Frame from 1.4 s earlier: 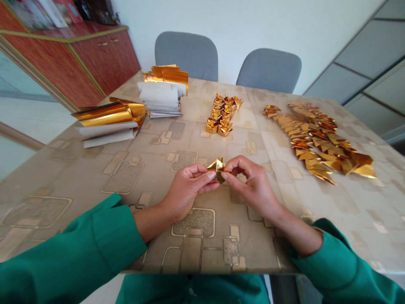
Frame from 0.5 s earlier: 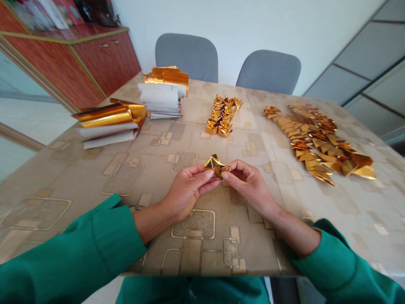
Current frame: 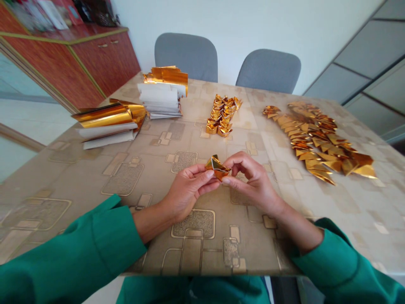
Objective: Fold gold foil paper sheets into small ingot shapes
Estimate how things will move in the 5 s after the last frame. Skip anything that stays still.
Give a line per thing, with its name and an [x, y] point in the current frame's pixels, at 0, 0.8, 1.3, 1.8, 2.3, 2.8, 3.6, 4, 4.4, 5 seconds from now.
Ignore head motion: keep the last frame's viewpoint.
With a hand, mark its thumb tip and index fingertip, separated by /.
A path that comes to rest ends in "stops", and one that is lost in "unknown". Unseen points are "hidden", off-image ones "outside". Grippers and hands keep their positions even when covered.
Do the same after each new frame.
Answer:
folded gold foil ingot: [217, 168] [219, 172] [220, 171] [220, 172] [221, 173] [221, 175] [221, 176] [219, 177] [222, 178] [222, 172]
left hand: [217, 172]/[216, 169] [219, 173]/[222, 175] [219, 173]/[222, 175] [221, 177]/[223, 180] [223, 179]/[223, 180] [224, 181]/[226, 182] [224, 182]/[224, 182] [223, 181]/[215, 176] [224, 184]/[221, 186] [223, 179]/[222, 180]
right hand: [223, 179]/[225, 169] [224, 181]/[227, 175] [224, 181]/[228, 180] [224, 181]/[228, 183] [223, 182]/[227, 183] [223, 182]/[229, 187] [223, 185]/[233, 179] [220, 182]/[228, 187] [221, 183]/[234, 186] [224, 179]/[233, 184]

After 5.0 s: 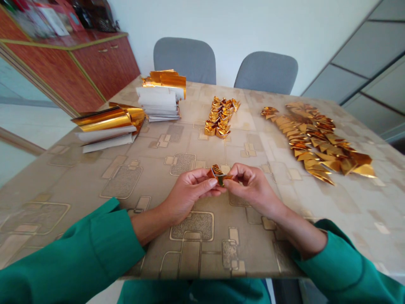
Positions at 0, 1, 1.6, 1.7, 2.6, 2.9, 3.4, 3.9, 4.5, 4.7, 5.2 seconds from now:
folded gold foil ingot: [220, 174] [214, 173] [214, 172] [215, 174] [219, 175] [219, 182] [222, 185] [217, 174] [220, 172] stops
left hand: [221, 181]/[220, 181] [217, 179]/[216, 177] [219, 179]/[216, 178] [218, 179]/[217, 180] [219, 179]/[218, 177] [219, 178]/[215, 182] [221, 182]/[217, 183] [214, 173]/[210, 174] stops
right hand: [222, 181]/[231, 185] [216, 181]/[223, 191] [217, 180]/[224, 191] [219, 178]/[224, 192] [223, 176]/[229, 187] [221, 177]/[224, 187] [221, 177]/[228, 186] [219, 181]/[226, 189] [218, 181]/[223, 183] [217, 184]/[222, 184] [217, 184]/[222, 186]

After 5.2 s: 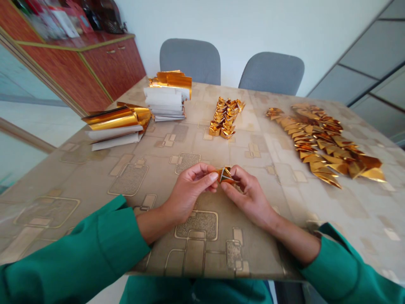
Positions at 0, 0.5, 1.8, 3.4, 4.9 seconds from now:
folded gold foil ingot: [225, 176] [226, 174] [228, 183] [225, 191] [228, 187]
left hand: [220, 174]/[216, 173] [221, 177]/[217, 177] [225, 180]/[219, 180] [226, 188]/[223, 190] [223, 186]/[224, 184]
right hand: [222, 184]/[227, 187] [221, 182]/[228, 180] [232, 174]/[228, 189] [230, 186]/[235, 197] [230, 181]/[234, 187]

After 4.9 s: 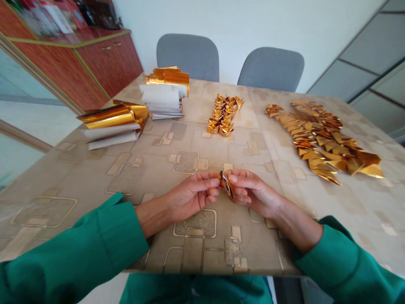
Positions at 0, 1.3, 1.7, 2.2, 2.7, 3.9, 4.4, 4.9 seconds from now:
folded gold foil ingot: [227, 185] [217, 187] [218, 186] [217, 184] [221, 171] [218, 186] [218, 178] [223, 181]
left hand: [221, 184]/[222, 182] [222, 185]/[218, 176] [222, 187]/[219, 176] [219, 179]/[220, 176] [217, 173]/[220, 167] [219, 180]/[221, 173] [212, 167]/[221, 167] [219, 177]/[222, 171]
right hand: [228, 178]/[232, 185] [223, 182]/[226, 188] [224, 180]/[227, 187] [223, 179]/[227, 187] [231, 174]/[230, 175] [225, 181]/[221, 185] [227, 176]/[222, 180] [230, 180]/[226, 181]

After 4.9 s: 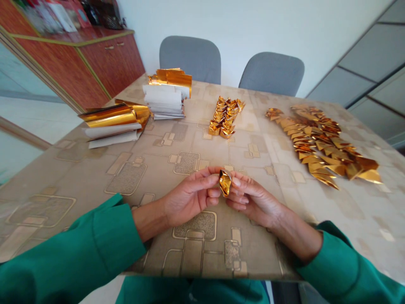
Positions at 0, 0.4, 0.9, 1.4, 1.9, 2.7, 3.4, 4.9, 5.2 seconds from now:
folded gold foil ingot: [225, 183] [224, 185] [221, 184] [227, 180] [217, 190] [218, 189] [224, 183] [231, 184] [228, 184]
left hand: [220, 180]/[224, 173] [223, 185]/[224, 172] [219, 180]/[224, 174] [221, 184]/[220, 174] [222, 191]/[219, 180] [219, 188]/[220, 178] [219, 182]/[218, 175] [228, 191]/[224, 178] [227, 189]/[218, 181]
right hand: [232, 182]/[227, 183] [230, 183]/[232, 189] [228, 184]/[231, 189] [231, 182]/[234, 187] [223, 188]/[227, 192] [225, 186]/[228, 190] [229, 183]/[237, 190] [228, 184]/[228, 185] [229, 179]/[228, 185]

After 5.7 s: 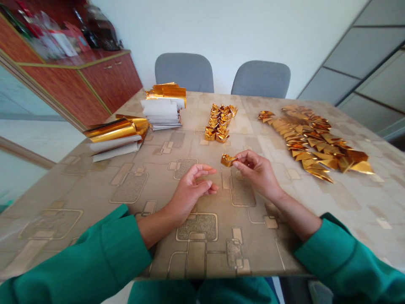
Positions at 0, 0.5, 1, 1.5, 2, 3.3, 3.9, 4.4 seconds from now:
folded gold foil ingot: [227, 160] [240, 123] [234, 115] stops
white-backed gold foil sheet: hidden hidden hidden hidden [115, 135] [223, 176] [224, 189] [227, 188]
left hand: [217, 181]/[212, 172] [214, 182]/[215, 175] [214, 183]/[215, 175] [197, 165]/[203, 162] [113, 135]/[110, 141] [201, 180]/[204, 155] [204, 193]/[218, 193] [208, 194]/[215, 193]
right hand: [234, 162]/[236, 162] [245, 125]/[245, 125] [239, 118]/[238, 116] [248, 123]/[245, 120] [256, 168]/[252, 165] [238, 181]/[245, 152] [238, 189]/[230, 182] [242, 211]/[232, 173]

